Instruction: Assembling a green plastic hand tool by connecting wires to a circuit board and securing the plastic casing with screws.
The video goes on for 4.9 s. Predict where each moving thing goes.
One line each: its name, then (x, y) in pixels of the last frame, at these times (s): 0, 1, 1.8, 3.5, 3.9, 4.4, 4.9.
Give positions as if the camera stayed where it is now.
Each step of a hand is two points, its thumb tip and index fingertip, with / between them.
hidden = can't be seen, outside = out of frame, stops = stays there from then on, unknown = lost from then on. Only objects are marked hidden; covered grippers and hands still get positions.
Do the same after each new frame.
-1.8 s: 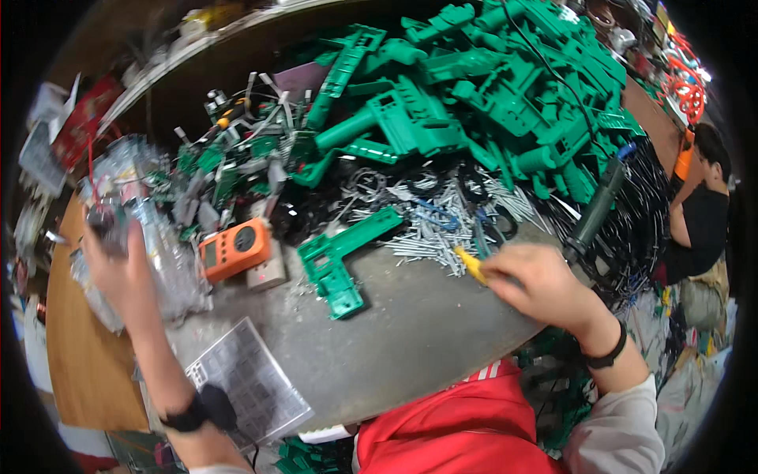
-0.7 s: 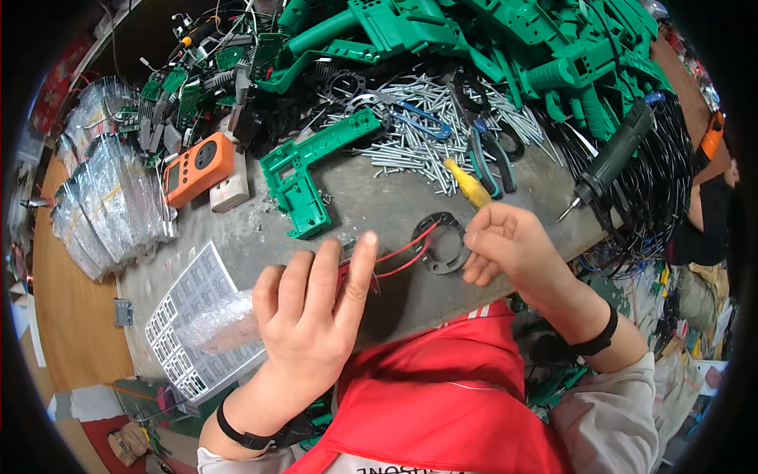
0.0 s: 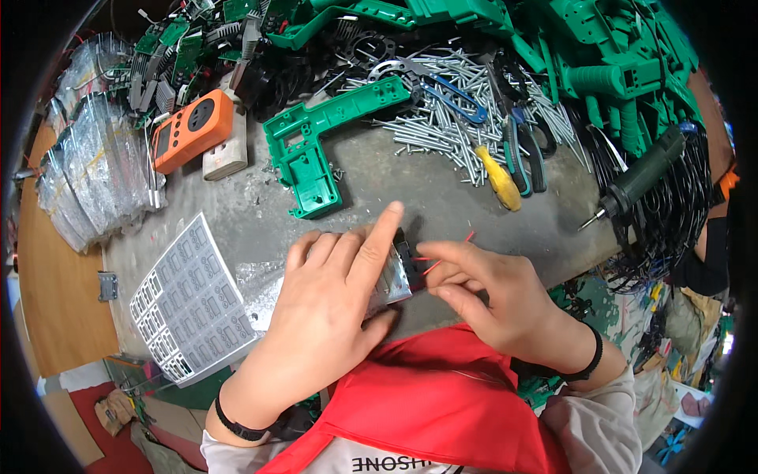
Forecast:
bubble-wrapped metal heating plate with red wires: (320, 290) (315, 316) (315, 316) hidden (322, 302) (308, 295) (297, 308)
green plastic tool casing: (310, 136) (294, 324) (221, 258) (354, 236) (451, 251) (412, 232) (419, 262)
black plastic ring: (409, 261) hidden (381, 299) hidden (401, 292) hidden hidden
left hand: (383, 319)/(398, 210) (304, 350)/(259, 234) (218, 310)/(222, 243) (398, 347)/(383, 246) (406, 325)/(393, 253) (425, 325)/(470, 267) (410, 319)/(452, 249)
right hand: (442, 287)/(439, 268) (405, 298)/(390, 250) (435, 88)/(430, 68) (491, 261)/(464, 205) (499, 283)/(501, 257) (478, 290)/(481, 258) (640, 172)/(662, 171)

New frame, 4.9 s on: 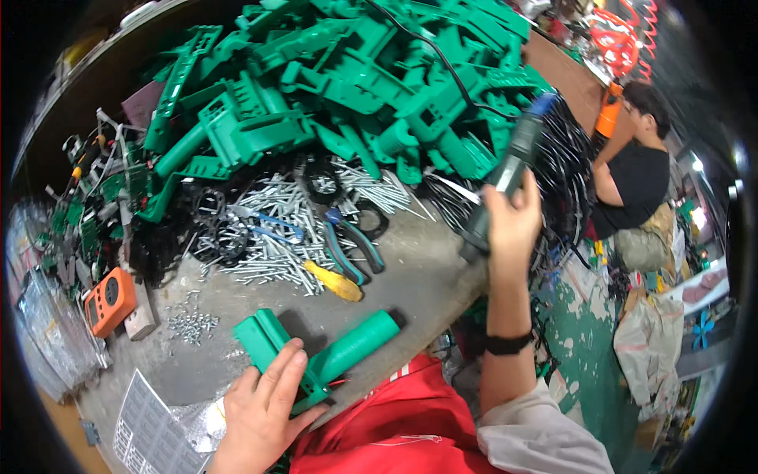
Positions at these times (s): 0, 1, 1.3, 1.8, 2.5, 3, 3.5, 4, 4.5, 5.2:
bubble-wrapped metal heating plate with red wires: (219, 421) (219, 409) (221, 407) (217, 407) (214, 411) (217, 417) (232, 423) (230, 425) (252, 431) (234, 434)
dark electric screwdriver: (503, 184) (398, 275) (397, 275) (383, 277) (385, 279) (420, 307) (431, 303) (439, 306) (436, 284) (398, 272)
left hand: (316, 407)/(300, 351) (323, 398)/(298, 344) (321, 406)/(297, 343) (322, 400)/(295, 350) (314, 404)/(279, 335) (322, 408)/(276, 336) (307, 416)/(268, 375) (307, 420)/(266, 377) (286, 397)/(247, 323) (303, 427)/(251, 383)
right hand: (487, 184)/(519, 164) (488, 209)/(437, 209) (480, 211)/(432, 213) (457, 211)/(415, 218) (446, 205)/(406, 206) (488, 242)/(447, 242) (489, 246)/(458, 243) (500, 255)/(468, 248) (497, 224)/(456, 220) (451, 201)/(410, 206)

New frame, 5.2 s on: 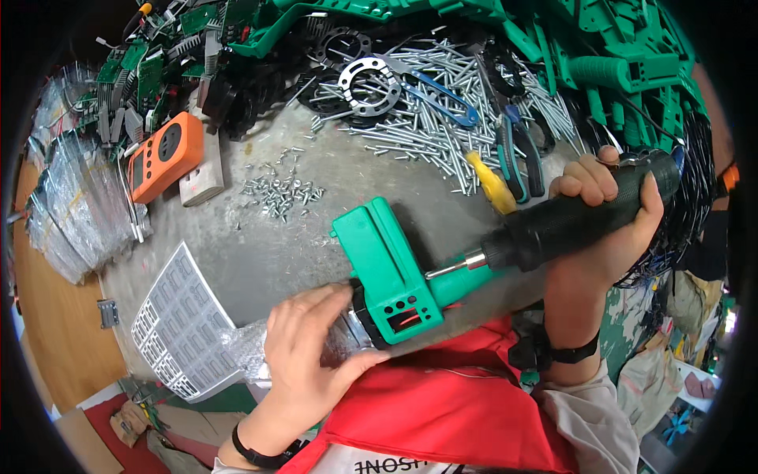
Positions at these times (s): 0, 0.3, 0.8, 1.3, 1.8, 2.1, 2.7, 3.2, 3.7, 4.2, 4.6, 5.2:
bubble-wrapped metal heating plate with red wires: (296, 350) (300, 342) (293, 339) (297, 337) (310, 358) (274, 329) (282, 325) (266, 325) (266, 325) (266, 325) (266, 325) (246, 335)
green plastic tool casing: (397, 275) (399, 284) (396, 280) (407, 280) (436, 319) (401, 301) (401, 299) stops
black plastic ring: (365, 318) (371, 322) (365, 326) (376, 314) (386, 346) (354, 316) (362, 308) hidden hidden hidden (343, 309) (343, 309)
dark electric screwdriver: (574, 216) (579, 220) (565, 222) (628, 208) (663, 187) stops
green circuit board with heat sink and wires: hidden hidden hidden hidden hidden (241, 5) outside (377, 271) (442, 290) (501, 325) (514, 262) (497, 271)
left hand: (385, 356)/(344, 292) (390, 359)/(352, 302) (386, 362)/(351, 300) (390, 363)/(345, 283) (351, 394)/(345, 316) (355, 349)/(335, 273) (362, 338)/(334, 272) (395, 354)/(290, 245) (407, 303)/(403, 227) (425, 356)/(428, 243) (370, 328)/(341, 309) (352, 320)/(350, 301)
right hand: (649, 175)/(614, 154) (646, 177)/(611, 159) (648, 169)/(614, 153) (675, 169)/(637, 133) (622, 242)/(649, 208) (468, 235)/(475, 216) outside (404, 309)/(411, 238) (459, 288)/(470, 271) (480, 361)/(493, 284) (496, 283)/(516, 228) (466, 296)/(493, 232)

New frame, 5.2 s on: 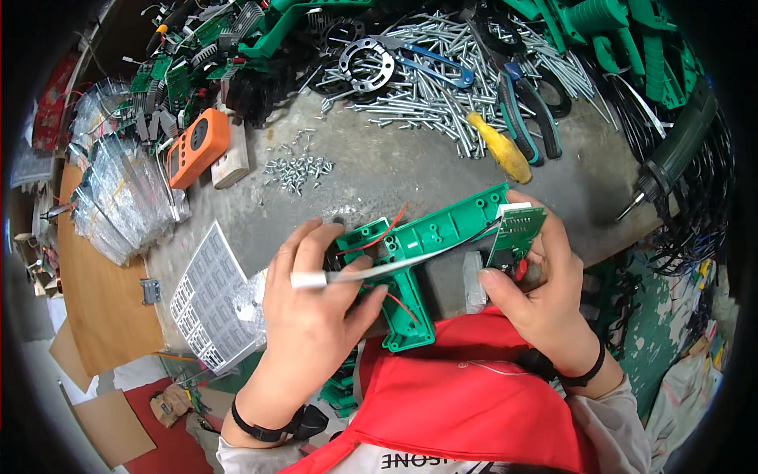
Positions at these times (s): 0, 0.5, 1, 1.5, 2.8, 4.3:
bubble-wrapped metal heating plate with red wires: (258, 299) (259, 294) (284, 293) stops
green circuit board with heat sink and wires: (513, 241) (516, 244) (499, 229) (492, 225) (466, 250) (433, 264)
left hand: (362, 290)/(358, 269) (360, 294)/(342, 246) (336, 302)/(282, 238) (402, 262)/(410, 253) (364, 269)/(362, 254) (360, 292)/(352, 274)
right hand: (480, 269)/(507, 197) (482, 277)/(512, 201) (484, 276)/(515, 184) (488, 278)/(504, 192) (464, 296)/(478, 214) (437, 309)/(439, 222)

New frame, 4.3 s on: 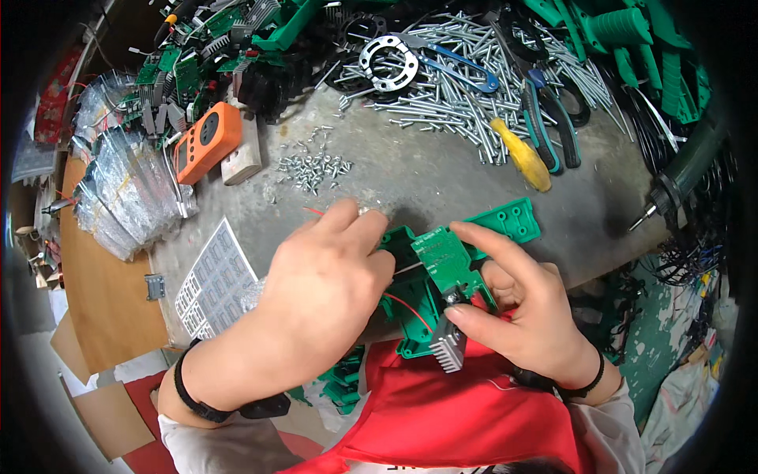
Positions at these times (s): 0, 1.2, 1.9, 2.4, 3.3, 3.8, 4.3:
dark electric screwdriver: (689, 166) (689, 166) (689, 166) (689, 166) (689, 166) (693, 168) (711, 223)
green circuit board with heat sink and wires: (450, 268) (417, 274) (399, 287) (398, 285) (390, 278) (380, 295) (380, 295)
left hand: (377, 295)/(370, 278) (377, 287)/(369, 253) (391, 369)/(375, 334) (373, 369)/(374, 329) (393, 357)/(371, 319) (280, 199)/(270, 195) (314, 262)/(304, 249)
right hand: (455, 314)/(460, 228) (454, 327)/(434, 287) (431, 336)/(416, 303) (430, 336)/(418, 306) (485, 301)/(477, 263) (696, 156)/(717, 150) unknown

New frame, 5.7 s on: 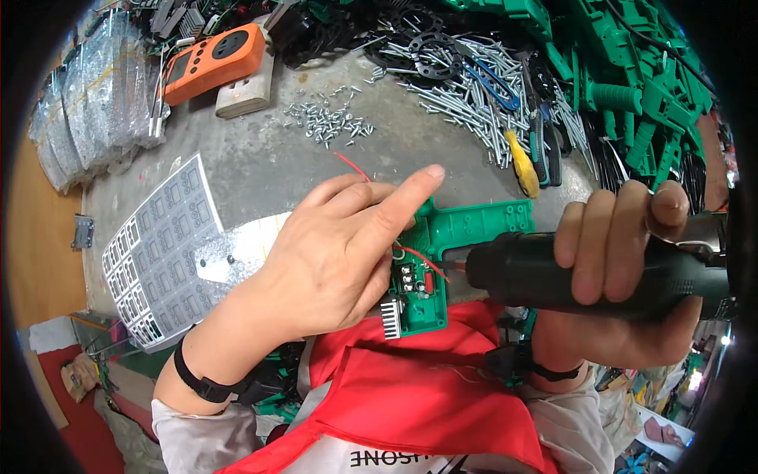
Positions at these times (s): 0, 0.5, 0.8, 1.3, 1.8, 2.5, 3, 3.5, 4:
dark electric screwdriver: (604, 275) (573, 291) (525, 296) (671, 190) (652, 197) stops
left hand: (371, 255)/(434, 171) (371, 252)/(431, 162) (399, 266)/(437, 176) (388, 254)/(430, 201) (415, 260)/(426, 249) (378, 287)/(413, 272) (355, 299)/(384, 282) (357, 302)/(377, 279) (345, 308)/(377, 288)
right hand: (692, 358)/(676, 205) (652, 379)/(629, 255) (576, 414)/(594, 242) (686, 176)/(680, 167) (532, 236)/(545, 197) (433, 253)/(440, 291) (446, 284)/(454, 293) (439, 291)/(450, 296) (431, 293)/(443, 299)

